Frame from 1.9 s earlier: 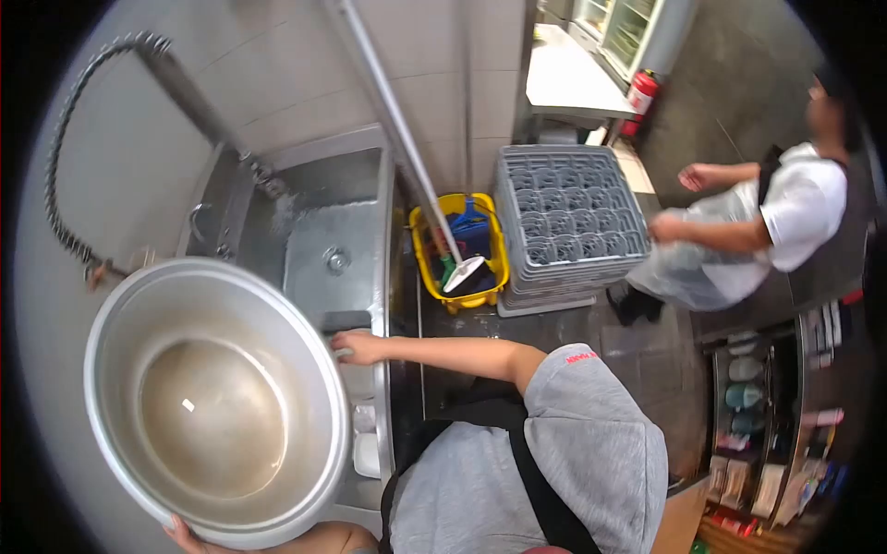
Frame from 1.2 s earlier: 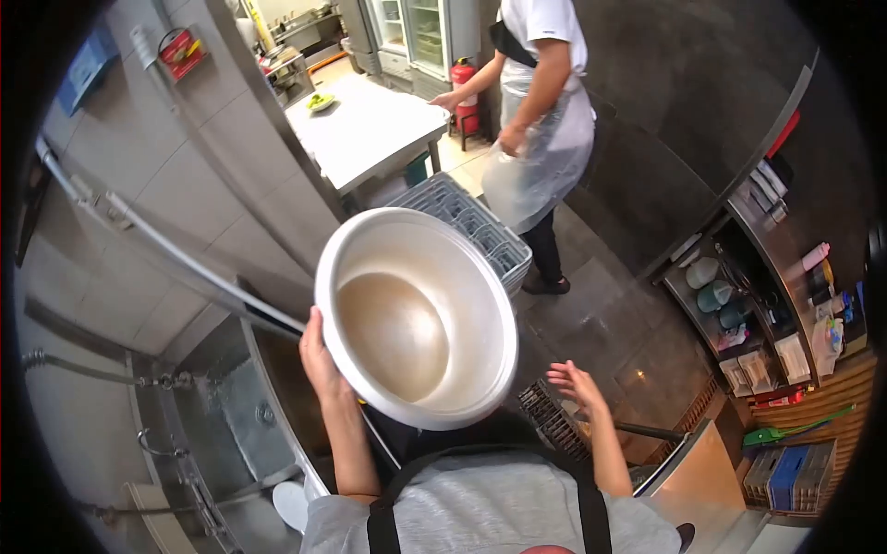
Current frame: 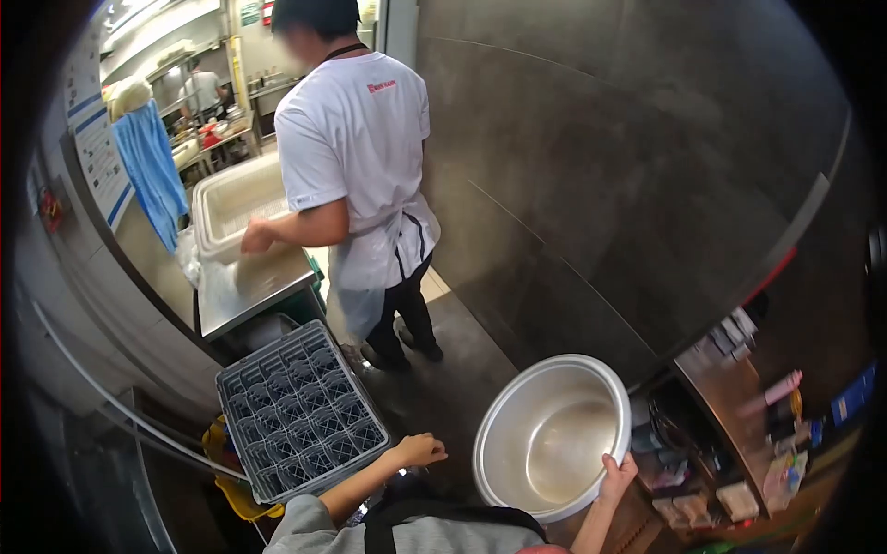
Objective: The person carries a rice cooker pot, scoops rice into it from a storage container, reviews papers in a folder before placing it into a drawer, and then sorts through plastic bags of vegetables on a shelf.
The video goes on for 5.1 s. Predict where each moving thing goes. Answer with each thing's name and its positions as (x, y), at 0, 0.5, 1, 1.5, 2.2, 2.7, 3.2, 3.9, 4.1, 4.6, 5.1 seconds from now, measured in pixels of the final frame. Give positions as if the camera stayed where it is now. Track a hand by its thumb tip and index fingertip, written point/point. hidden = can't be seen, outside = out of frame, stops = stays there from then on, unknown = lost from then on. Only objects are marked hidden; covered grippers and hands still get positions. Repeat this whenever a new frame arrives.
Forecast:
large silver rice cooker pot: (552, 438) (542, 312) (508, 216) (433, 148) (367, 120) (315, 116) (290, 119) (213, 145) (202, 147) (160, 171) (116, 197)
left hand: (445, 458)/(440, 453) (453, 362)/(444, 354) (494, 231)/(491, 228) (430, 171)/(427, 173) (365, 129)/(360, 132) (307, 143)/(299, 148) (277, 138)/(271, 143) (219, 165)/(215, 170) (202, 158)/(198, 163) (180, 214)/(182, 218) (157, 246)/(159, 247)
right hand: (606, 457)/(609, 456) (582, 306)/(590, 311) (529, 201)/(534, 204) (448, 132)/(454, 133) (376, 105)/(382, 106) (323, 101)/(326, 101) (291, 109)/(295, 107) (215, 129)/(218, 127) (202, 134)/(204, 133) (157, 158)/(158, 158) (121, 174)/(121, 175)

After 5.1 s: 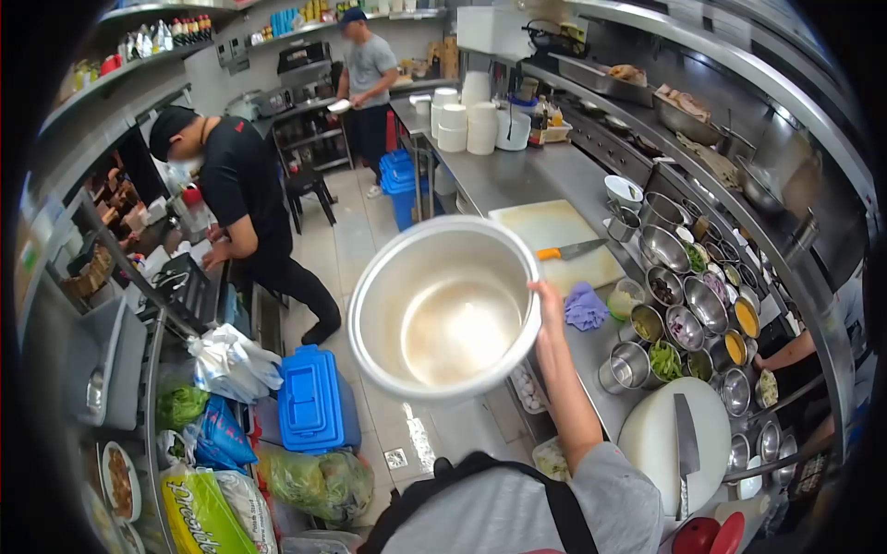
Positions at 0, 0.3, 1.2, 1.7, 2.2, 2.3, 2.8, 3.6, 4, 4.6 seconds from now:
large silver rice cooker pot: (445, 307) (483, 205) (504, 184) hidden hidden hidden hidden hidden hidden hidden
blue plastic container lid: (308, 399) (308, 399) (308, 399) (308, 399) (308, 399) (308, 406) (307, 406) (372, 453) (429, 461) (413, 433)
left hand: (362, 517)/(364, 519) (350, 369)/(350, 369) (372, 435)/(376, 439) (323, 427)/(323, 428) (326, 440)/(335, 446) (322, 445)/(336, 446) (323, 453)/(336, 452) (426, 463)/(431, 461) (434, 473)/(444, 468) (422, 447)/(423, 437)
right hand: (531, 283)/(530, 283) (546, 195)/(545, 196) (535, 169)/(543, 159) (314, 282)/(313, 282) (312, 347)/(325, 346) (311, 350)/(325, 351) (307, 351)/(322, 350) (349, 415)/(358, 417) (346, 319)/(346, 319) (335, 327)/(342, 326)

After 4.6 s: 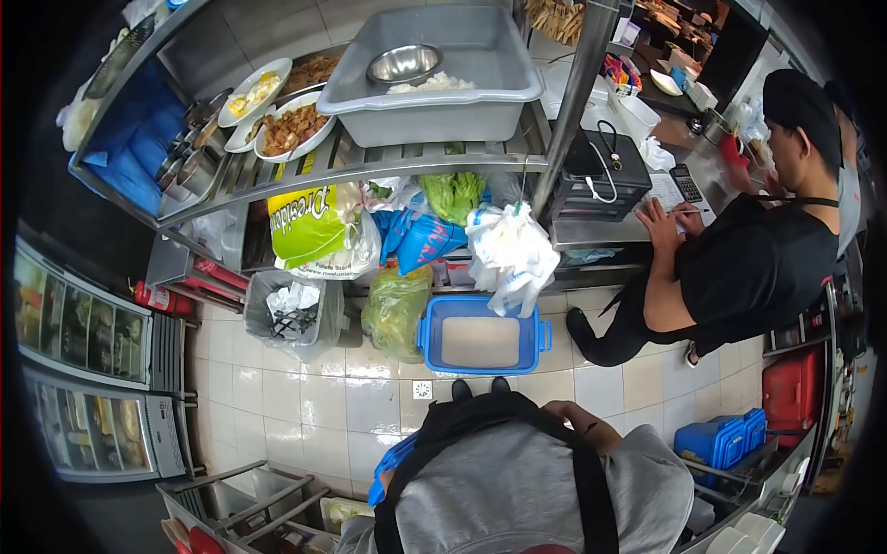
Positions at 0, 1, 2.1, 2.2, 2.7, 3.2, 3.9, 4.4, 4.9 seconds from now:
blue plastic container lid: (392, 464) (376, 483) (377, 471) (382, 456) (461, 388) (481, 337) (460, 335) stops
left hand: (375, 467)/(389, 468) (367, 496)/(378, 491) outside/(369, 532) (353, 535)/(361, 513) (387, 399)/(391, 399) (420, 342)/(418, 346) (390, 438)/(392, 450) (286, 463)/(292, 465) (216, 468)/(219, 469)
right hand: (535, 416)/(537, 422) (412, 390)/(416, 380) (395, 367)/(399, 378) (402, 362)/(407, 376) (534, 360)/(532, 370) (551, 324)/(547, 331) (490, 366)/(501, 366) (303, 365)/(312, 365) (118, 218)/(121, 199)

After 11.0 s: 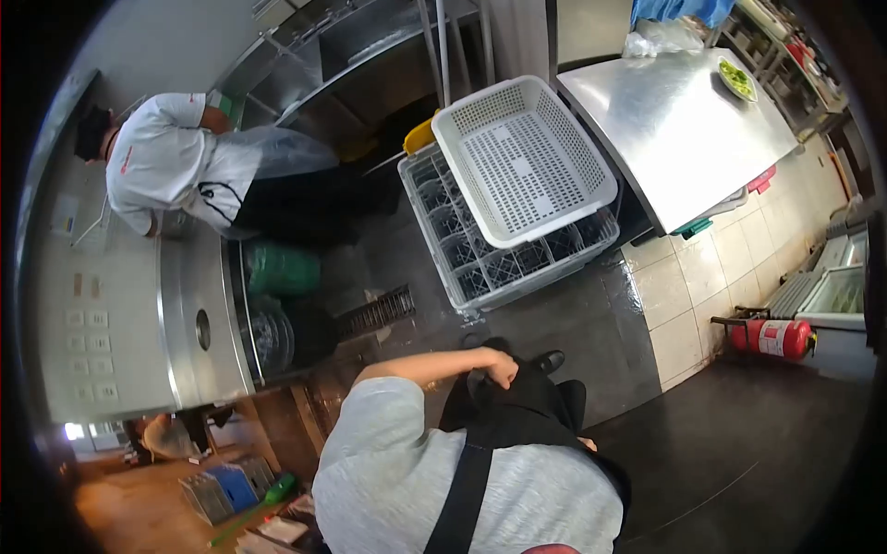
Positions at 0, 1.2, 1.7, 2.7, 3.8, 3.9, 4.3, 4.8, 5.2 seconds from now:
left hand: (504, 388)/(503, 384) (826, 230)/(820, 226) (817, 160)/(809, 154) (798, 89)/(790, 84) (725, 13)/(716, 12) (715, 9)/(706, 9) outside outside outside
right hand: (568, 443)/(572, 447) (805, 304)/(802, 305) (841, 162)/(839, 160) (826, 104)/(822, 103) outside outside outside outside outside

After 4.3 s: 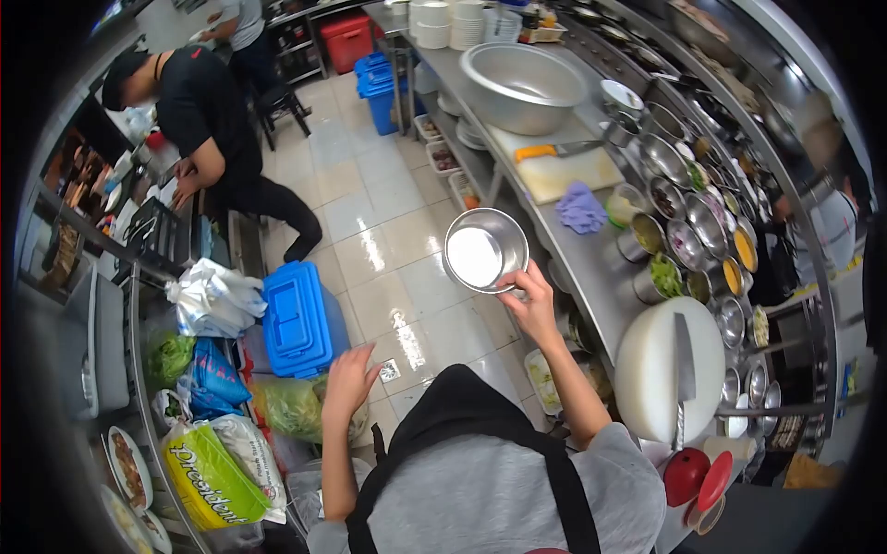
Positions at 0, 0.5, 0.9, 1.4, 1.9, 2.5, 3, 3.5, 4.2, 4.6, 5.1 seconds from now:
blue plastic container lid: (295, 320) (295, 320) (295, 320) (295, 320) (295, 320) (295, 320) (292, 325) (312, 323) (377, 339) (406, 358) (377, 348)
small stainless steel cup: (485, 251) (326, 184) (281, 162) (279, 147) (241, 276) (252, 286) (303, 212) (294, 211) (295, 318) (307, 349) (305, 343)
left hand: (379, 369)/(370, 348) (327, 249)/(305, 226) (292, 227)/(283, 220) (287, 215)/(289, 207) (273, 301)/(261, 314) (267, 318)/(286, 320) (290, 316)/(323, 325) (321, 316)/(347, 318) (385, 312)/(390, 316) (411, 328)/(419, 331) (387, 321)/(392, 322)
right hand: (503, 294)/(507, 284) (373, 221)/(369, 212) (329, 183)/(324, 175) (319, 177)/(299, 162) (276, 260)/(272, 259) (271, 272)/(276, 276) (312, 201)/(311, 195) (303, 197)/(303, 194) (304, 318)/(298, 299) (322, 349)/(309, 336) (309, 329)/(310, 331)

